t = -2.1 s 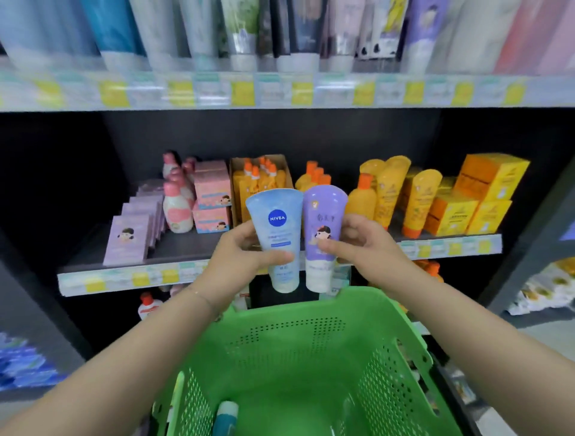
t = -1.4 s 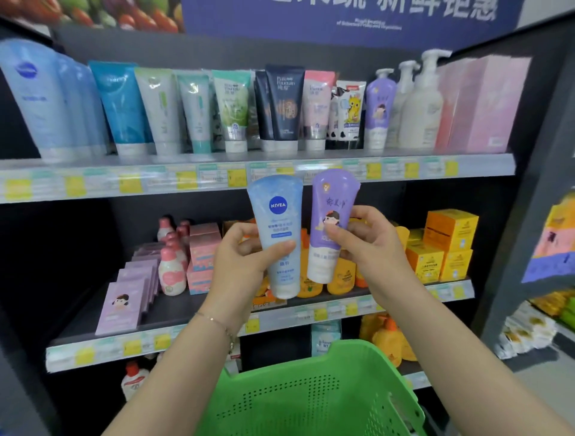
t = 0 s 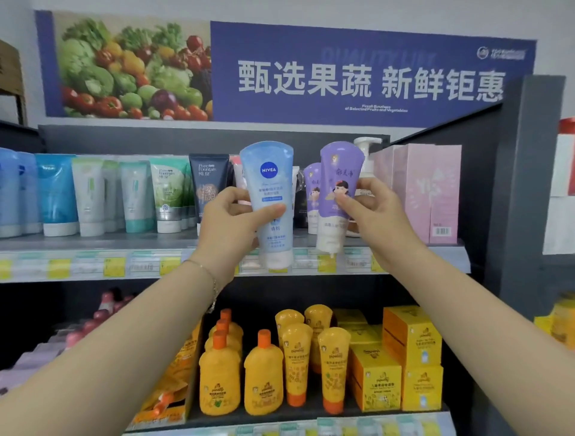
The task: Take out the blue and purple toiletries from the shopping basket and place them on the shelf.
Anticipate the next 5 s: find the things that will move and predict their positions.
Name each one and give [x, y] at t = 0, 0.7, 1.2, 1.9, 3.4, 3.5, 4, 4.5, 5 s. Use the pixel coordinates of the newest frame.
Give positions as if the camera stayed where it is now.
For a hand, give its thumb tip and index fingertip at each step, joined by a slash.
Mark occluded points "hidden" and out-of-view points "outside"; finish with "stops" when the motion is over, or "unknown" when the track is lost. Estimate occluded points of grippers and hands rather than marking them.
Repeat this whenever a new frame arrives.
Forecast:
light blue Nivea tube: [271, 204] [275, 200] [268, 208] [206, 220] outside outside outside outside outside
purple tube with white cap: [337, 197] [321, 198] stops
left hand: [282, 203]/[263, 196] [285, 198]/[267, 191] [277, 207]/[259, 200] [218, 216]/[191, 203] outside outside outside outside outside
right hand: [335, 187]/[342, 183] [320, 187]/[327, 192] [328, 202]/[337, 213] [222, 240]/[220, 225] outside outside outside outside outside

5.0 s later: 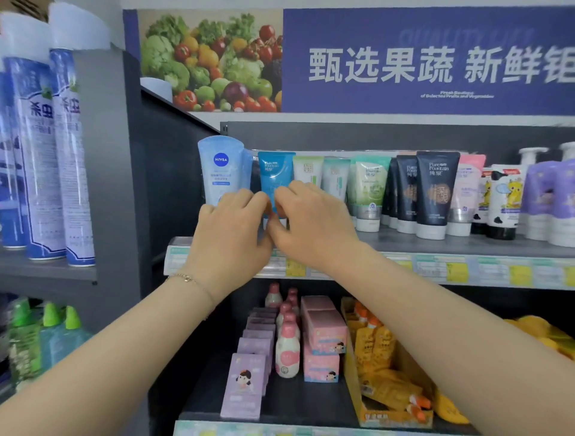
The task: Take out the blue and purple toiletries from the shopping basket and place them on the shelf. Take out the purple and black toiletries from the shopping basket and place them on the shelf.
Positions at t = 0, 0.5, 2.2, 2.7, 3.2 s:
left hand: [260, 230]/[260, 217] [370, 316]/[362, 298] unknown
right hand: [271, 214]/[285, 214] [376, 295]/[393, 298] outside outside outside

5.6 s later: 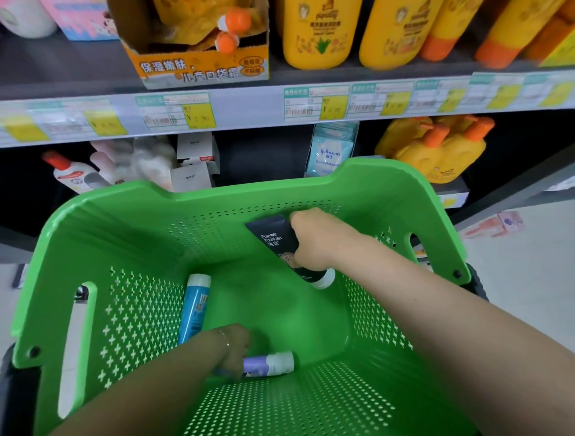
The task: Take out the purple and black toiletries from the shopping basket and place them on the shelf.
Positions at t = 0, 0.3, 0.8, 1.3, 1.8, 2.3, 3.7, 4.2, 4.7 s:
purple tube with white cap: hidden [282, 328] [271, 284] [247, 269] [140, 185] hidden hidden hidden hidden
black Pure Fountain tube: [290, 250] [288, 249] [286, 246] [275, 233] [262, 163] outside hidden hidden hidden
right hand: [290, 252]/[294, 240] [286, 253]/[290, 238] [283, 253]/[288, 235] [273, 246]/[273, 215] [267, 176]/[258, 127] unknown

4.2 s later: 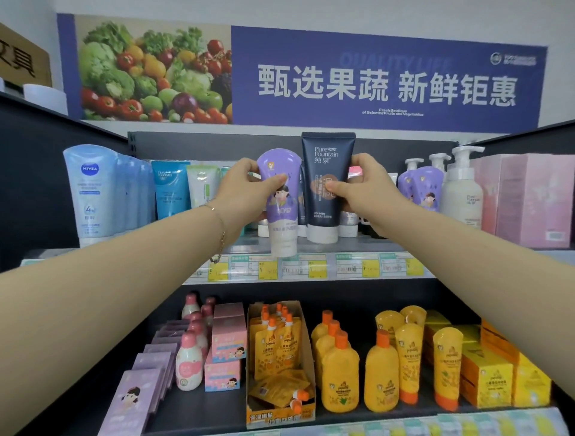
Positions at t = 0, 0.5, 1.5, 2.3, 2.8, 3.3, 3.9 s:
purple tube with white cap: [281, 202] [278, 195] [303, 194] [414, 184] [453, 197] [446, 199] [458, 201]
left hand: [283, 172]/[270, 173] [279, 165]/[265, 166] [309, 166]/[295, 167] [409, 192]/[396, 173] [457, 234]/[435, 181] [459, 226]/[449, 188] [447, 221]/[444, 207]
right hand: [325, 181]/[336, 164] [326, 191]/[335, 176] [322, 213]/[325, 210] [407, 195]/[428, 204] [445, 210]/[463, 210] [435, 212]/[448, 208] [460, 211]/[463, 208]

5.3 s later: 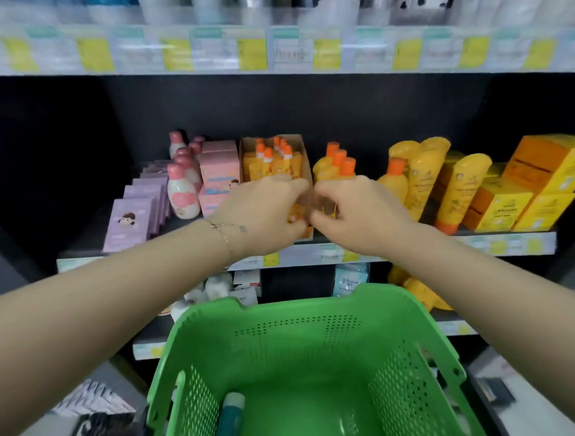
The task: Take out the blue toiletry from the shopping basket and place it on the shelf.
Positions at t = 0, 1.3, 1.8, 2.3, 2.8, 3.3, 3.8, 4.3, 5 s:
teal blue Pure Fountain tube: [230, 419] [230, 419] outside outside [284, 396] [302, 388] [302, 365] [314, 324] [342, 205]
left hand: [309, 214]/[306, 202] [258, 420]/[260, 399] unknown
right hand: [306, 206]/[316, 210] [304, 352]/[310, 354] [305, 355]/[311, 355] [304, 355]/[311, 354] [305, 351]/[312, 352] [318, 361]/[327, 347] [310, 373]/[315, 338] [302, 330]/[295, 289] [320, 226]/[321, 175]

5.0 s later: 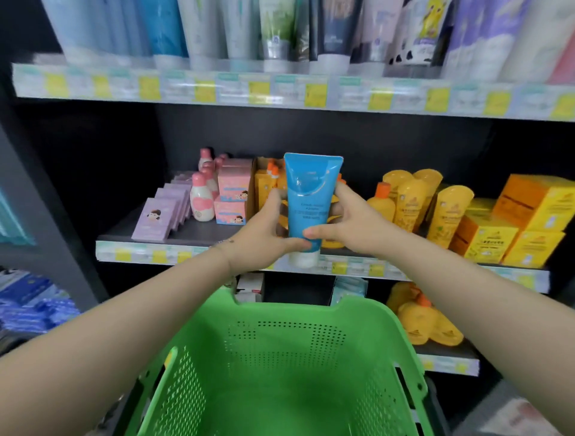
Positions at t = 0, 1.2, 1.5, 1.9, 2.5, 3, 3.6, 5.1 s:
teal blue Pure Fountain tube: [309, 209] [326, 66] [261, 21] outside outside outside outside outside
left hand: [312, 242]/[300, 198] [329, 112]/[310, 57] [271, 74]/[249, 13] [202, 36]/outside outside [160, 26]/outside [156, 35]/[128, 2] [358, 17]/[358, 6]
right hand: [303, 231]/[310, 190] [322, 99]/[337, 64] [264, 62]/[287, 28] [195, 29]/outside outside [155, 32]/outside [144, 43]/[156, 12] [392, 20]/[394, 30]

